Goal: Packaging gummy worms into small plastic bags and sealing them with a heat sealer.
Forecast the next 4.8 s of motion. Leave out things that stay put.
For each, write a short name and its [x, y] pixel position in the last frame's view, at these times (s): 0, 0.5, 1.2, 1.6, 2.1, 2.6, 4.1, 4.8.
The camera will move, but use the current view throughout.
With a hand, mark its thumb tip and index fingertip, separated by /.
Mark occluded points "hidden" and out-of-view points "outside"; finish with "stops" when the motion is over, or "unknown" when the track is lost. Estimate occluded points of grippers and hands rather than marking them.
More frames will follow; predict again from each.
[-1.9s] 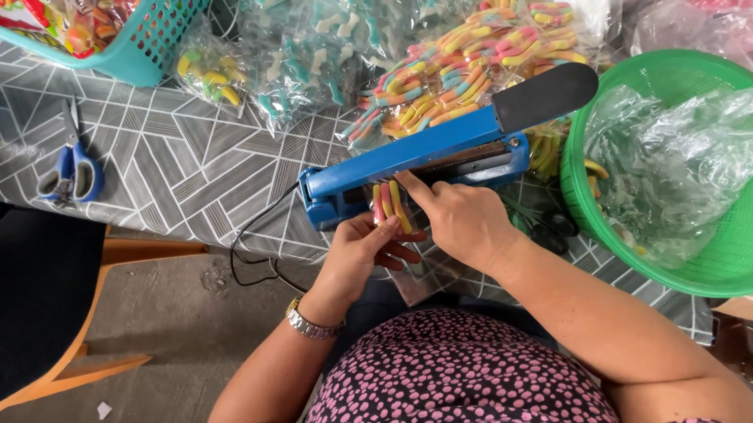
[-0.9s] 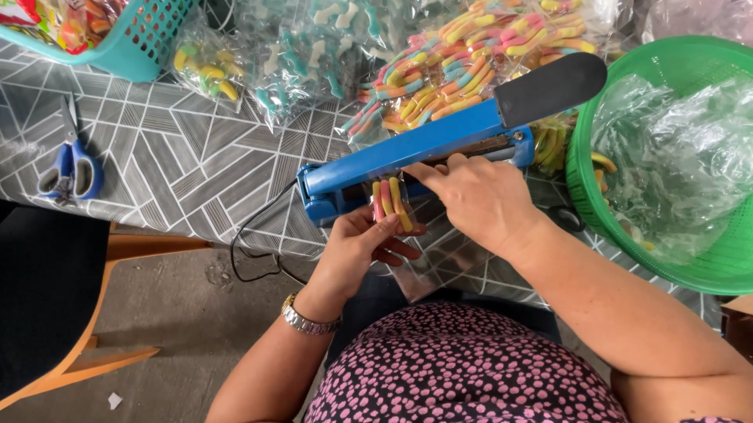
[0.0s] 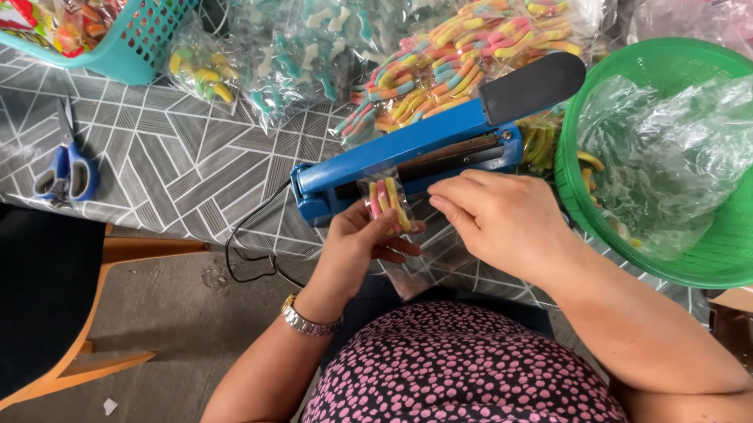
left hand: [394, 210]/[399, 209] [398, 218]/[404, 214] [401, 220]/[405, 218] [399, 218]/[408, 215] [398, 211]/[401, 211] [396, 210]/[405, 213] [394, 222]/[397, 209] [395, 226]/[398, 211]
right hand: [436, 200]/[431, 195] [393, 71]/[427, 51] [415, 92]/[428, 87] [432, 100]/[431, 104] [433, 99]/[429, 103] [435, 99]/[429, 103] [430, 206]/[418, 193] [383, 214]/[372, 186]

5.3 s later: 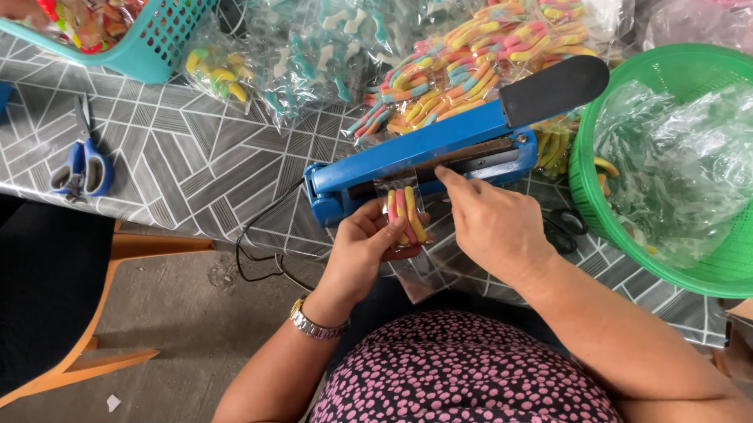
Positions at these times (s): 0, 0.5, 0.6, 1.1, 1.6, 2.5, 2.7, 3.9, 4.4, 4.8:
small clear plastic bag with gummy worms: [405, 215] [406, 203] [408, 198] [421, 216] [432, 218] [430, 209] [425, 207] [442, 213] [441, 214] [449, 253]
left hand: [403, 218]/[405, 198] [405, 207]/[400, 173] [411, 205]/[405, 169] [423, 237]/[403, 173] [428, 210]/[426, 194] [425, 210]/[423, 211] [417, 202]/[416, 204] [432, 220]/[419, 192] [435, 219]/[436, 215] [440, 244]/[438, 240]
right hand: [455, 196]/[441, 176] [441, 213]/[437, 201] [444, 217]/[440, 203] [449, 195]/[437, 189] [438, 207]/[437, 201] [442, 171]/[461, 155] [464, 175]/[465, 167] [447, 205]/[444, 193] [454, 210]/[451, 208] [456, 235]/[454, 234]

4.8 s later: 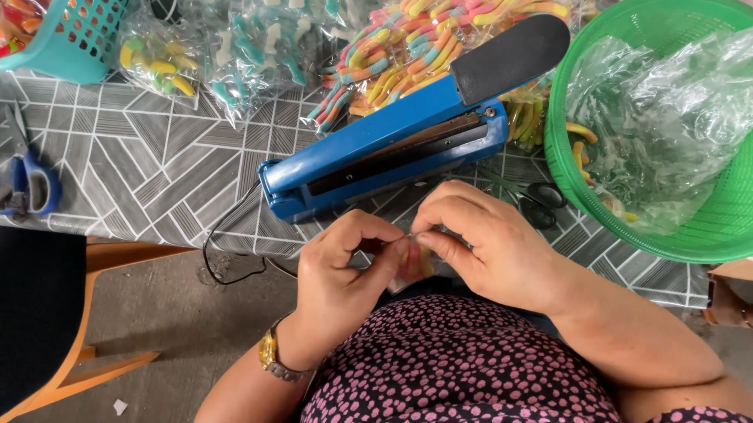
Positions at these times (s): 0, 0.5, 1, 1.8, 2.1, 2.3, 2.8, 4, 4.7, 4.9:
small clear plastic bag with gummy worms: [411, 253] [393, 207] [389, 196] [390, 196] [391, 195] [391, 195] [391, 197] [391, 192] [385, 188] [384, 188]
blue heat sealer with black handle: [388, 140] [388, 140] [390, 145] [391, 153] [391, 151] [391, 152] [392, 154] [399, 151] [398, 142] [383, 143]
left hand: [403, 242]/[399, 239] [407, 210]/[404, 212] [395, 194]/[400, 196] [395, 195]/[399, 195] [397, 195]/[401, 196] [396, 195]/[400, 196] [396, 197]/[399, 196] [404, 208]/[413, 209] [394, 196]/[396, 201] [395, 202]/[398, 202]
right hand: [417, 232]/[415, 232] [409, 172]/[409, 154] [387, 43]/[433, 35] [402, 63]/[430, 49] [401, 55]/[425, 40] [402, 60]/[427, 43] [406, 71]/[423, 54] [432, 73]/[429, 80] [416, 62]/[432, 50] [408, 40]/[405, 36]

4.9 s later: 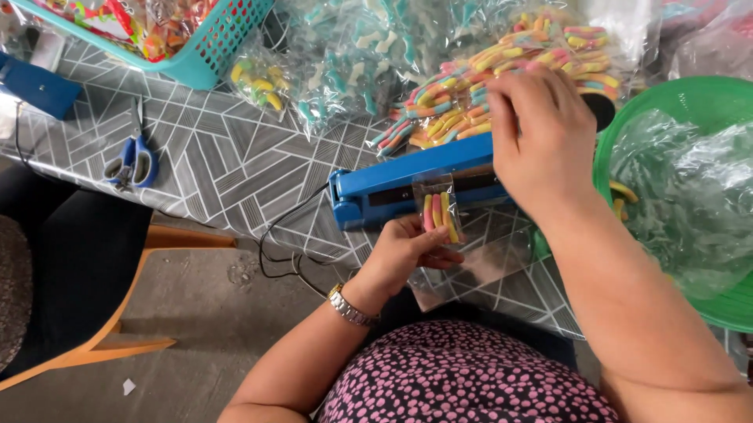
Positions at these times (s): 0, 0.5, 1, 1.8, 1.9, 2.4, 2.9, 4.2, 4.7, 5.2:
small clear plastic bag with gummy worms: [438, 213] [439, 215] [440, 216] [438, 211] [437, 209] [440, 208] [457, 231] [446, 234] [442, 234] [439, 231]
left hand: [448, 225]/[447, 227] [448, 227]/[445, 228] [449, 227]/[447, 227] [448, 226]/[446, 226] [449, 225]/[443, 220] [446, 214]/[444, 214] [413, 256]/[389, 248] [467, 245]/[460, 241] [456, 249]/[448, 246] [444, 243]/[441, 247]
right hand: [490, 90]/[487, 87] [461, 208]/[439, 180] [475, 202]/[450, 181] [445, 206]/[450, 205] [439, 198]/[442, 194] [434, 203]/[437, 200] [469, 226]/[464, 225] [463, 236]/[476, 211] [463, 234]/[460, 229] [461, 238]/[459, 228]

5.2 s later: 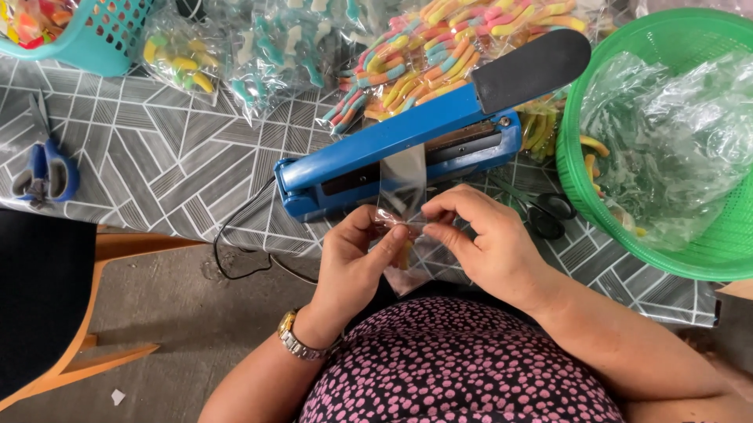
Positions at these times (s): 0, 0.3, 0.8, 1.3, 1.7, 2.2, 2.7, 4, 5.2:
small clear plastic bag with gummy worms: [400, 217] [400, 218] [411, 232] [420, 234] [403, 235] [424, 235] [432, 234] [431, 269] [437, 262]
left hand: [407, 230]/[404, 234] [410, 230]/[404, 232] [426, 249]/[415, 248] [439, 259]/[428, 254] [423, 242]/[415, 239] [420, 251]/[424, 248] [453, 268]/[444, 243] [408, 249]/[415, 241] [418, 251]/[424, 234]
right hand: [424, 222]/[422, 211] [424, 232]/[422, 220] [436, 240]/[436, 244] [443, 241]/[453, 255] [440, 249]/[446, 245] [448, 240]/[445, 250] [447, 195]/[442, 207] [648, 153]/[607, 126] [631, 138]/[625, 131]

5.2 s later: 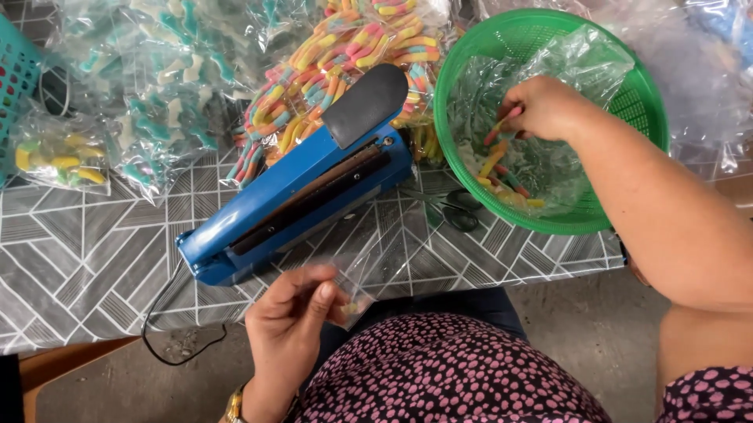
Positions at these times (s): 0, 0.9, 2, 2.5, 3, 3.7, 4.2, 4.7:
small clear plastic bag with gummy worms: [351, 294] [348, 293] [348, 294] [352, 286] [356, 284] [351, 283] [355, 275] [353, 267]
small bunch of loose gummy worms: [502, 126] [374, 231] [359, 250] [344, 265] [345, 264] [339, 271] [339, 273] [345, 260]
left hand: [329, 289]/[332, 270] [337, 286]/[354, 268] [349, 283]/[356, 246] [357, 286]/[356, 243] [370, 291]/[360, 253] [372, 284]/[369, 250] [375, 279]/[369, 264] [370, 276]/[367, 254]
right hand: [502, 130]/[496, 124] [393, 231]/[385, 219] [372, 236]/[342, 218] [362, 250]/[329, 249] [347, 261]/[347, 261] [355, 261]/[341, 264] [340, 273]/[354, 241] [351, 244]/[344, 246]

